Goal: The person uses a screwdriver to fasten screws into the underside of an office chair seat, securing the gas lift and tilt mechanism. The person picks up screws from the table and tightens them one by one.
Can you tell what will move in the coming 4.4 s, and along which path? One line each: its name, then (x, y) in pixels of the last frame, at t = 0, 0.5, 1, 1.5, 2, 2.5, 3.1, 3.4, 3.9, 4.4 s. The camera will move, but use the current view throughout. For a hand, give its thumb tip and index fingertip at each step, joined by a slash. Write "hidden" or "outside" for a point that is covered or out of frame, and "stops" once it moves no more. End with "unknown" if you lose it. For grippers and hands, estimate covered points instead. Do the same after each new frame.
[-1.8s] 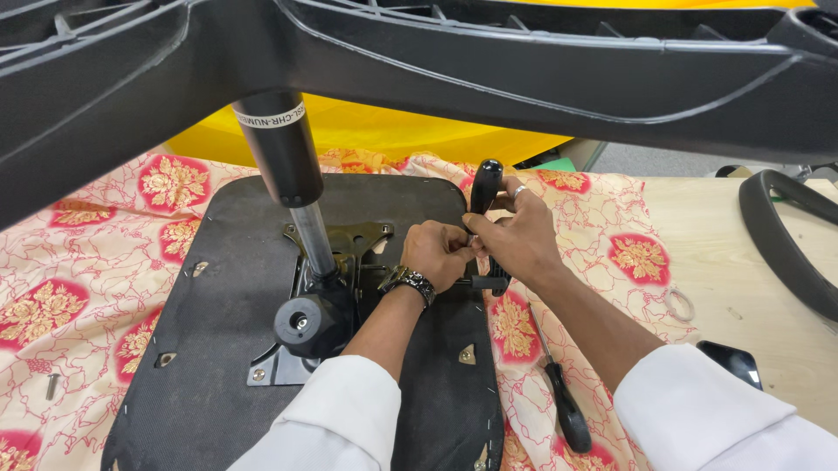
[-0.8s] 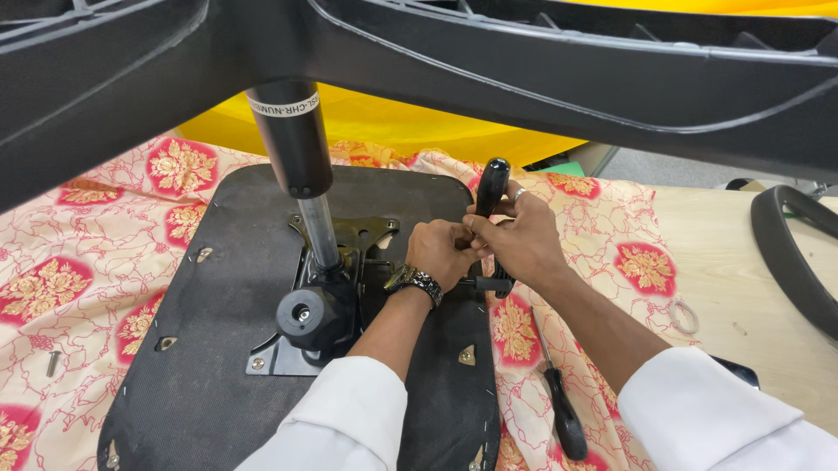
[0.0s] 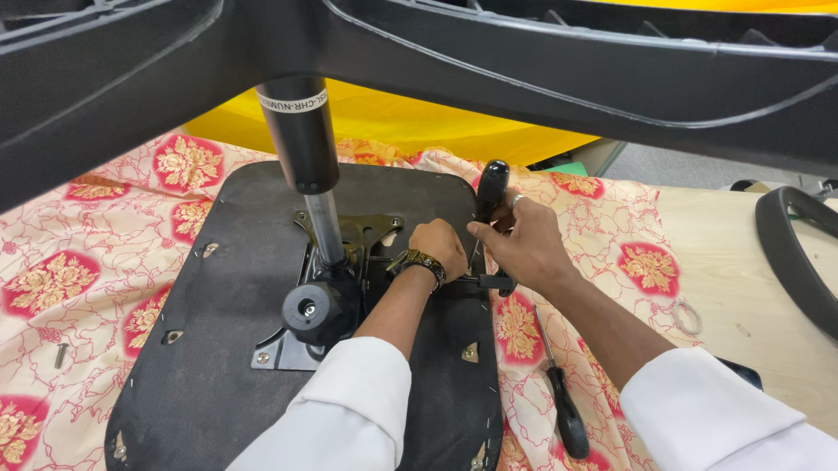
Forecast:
black-handled screwdriver with thick shaft: (483, 216) (484, 217) (474, 215) (479, 217) (477, 214) (472, 207) (469, 210) (468, 211) (467, 209) (471, 203)
left hand: (454, 250)/(454, 253) (462, 261)/(467, 258) (470, 263)/(467, 257) (467, 257)/(468, 258) (466, 256)/(469, 259) (464, 261)/(467, 257) stops
right hand: (474, 229)/(488, 217) (471, 230)/(486, 222) (472, 229)/(480, 195) (465, 226)/(486, 202) (467, 223)/(493, 157) (467, 192)/(483, 158) (456, 191)/(480, 162) (465, 193)/(479, 162) (456, 188)/(480, 169) (456, 191)/(472, 158)

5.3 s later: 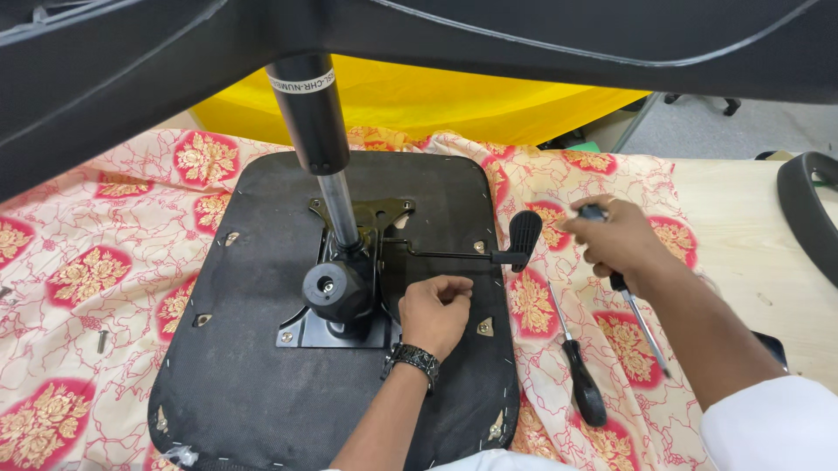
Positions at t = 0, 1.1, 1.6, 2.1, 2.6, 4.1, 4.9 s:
black-handled screwdriver with thick shaft: (618, 280) (574, 302) (582, 314) (540, 208) (493, 205) (560, 326) (629, 432)
left hand: (461, 292)/(466, 281) (445, 339)/(446, 329) (453, 347)/(452, 330) (465, 337)/(462, 335) (390, 359)/(376, 359) (319, 336)/(308, 329) (452, 444)/(432, 398)
right hand: (566, 219)/(579, 206) (515, 254)/(540, 271) (550, 262)/(562, 257) (545, 188)/(577, 164) (509, 164)/(542, 152) (518, 278)/(551, 272) (575, 384)/(581, 380)

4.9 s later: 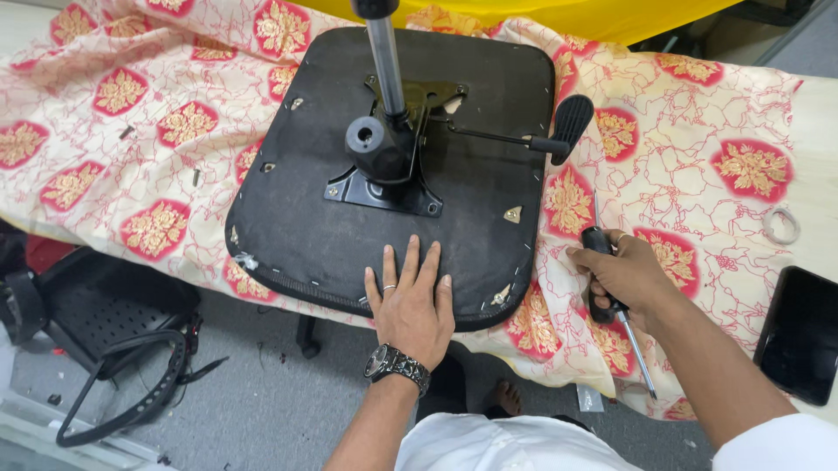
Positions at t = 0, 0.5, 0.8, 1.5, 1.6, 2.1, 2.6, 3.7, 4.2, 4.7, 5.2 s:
black-handled screwdriver with thick shaft: (617, 301) (620, 320) (626, 317) (584, 275) (588, 270) (569, 259) (502, 243) (428, 269) (589, 233) (589, 224) (616, 179)
left hand: (445, 280)/(434, 245) (504, 341)/(509, 284) (510, 343)/(511, 287) (587, 304)/(575, 320) (582, 296)/(573, 314) (562, 280)/(548, 311) (481, 258)/(476, 288) (421, 234)/(447, 248) (512, 246)/(501, 209) (496, 227)/(495, 217) (496, 235)/(483, 210)
right hand: (574, 255)/(582, 254) (564, 280)/(572, 265) (569, 278)/(575, 271) (583, 240)/(592, 227) (588, 239)/(586, 234) (574, 231)/(565, 234) (506, 218)/(546, 178) (422, 256)/(422, 289) (564, 249)/(573, 249) (579, 239)/(587, 245) (607, 195)/(613, 192)

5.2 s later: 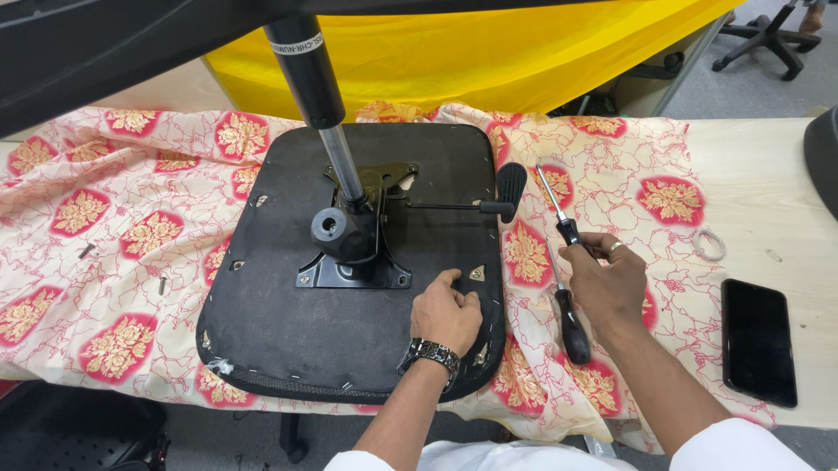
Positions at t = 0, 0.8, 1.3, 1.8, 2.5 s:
black-handled screwdriver with thick shaft: (570, 233) (457, 294) (447, 295) (445, 290) (447, 271)
left hand: (472, 296)/(457, 273) (403, 267)/(420, 268) (394, 267)/(401, 276) (403, 244)/(417, 253) (428, 245)/(442, 251)
right hand: (565, 248)/(570, 245) (474, 312)/(478, 299) (485, 297)/(492, 291) (462, 294)/(460, 304) (454, 279)/(455, 291)

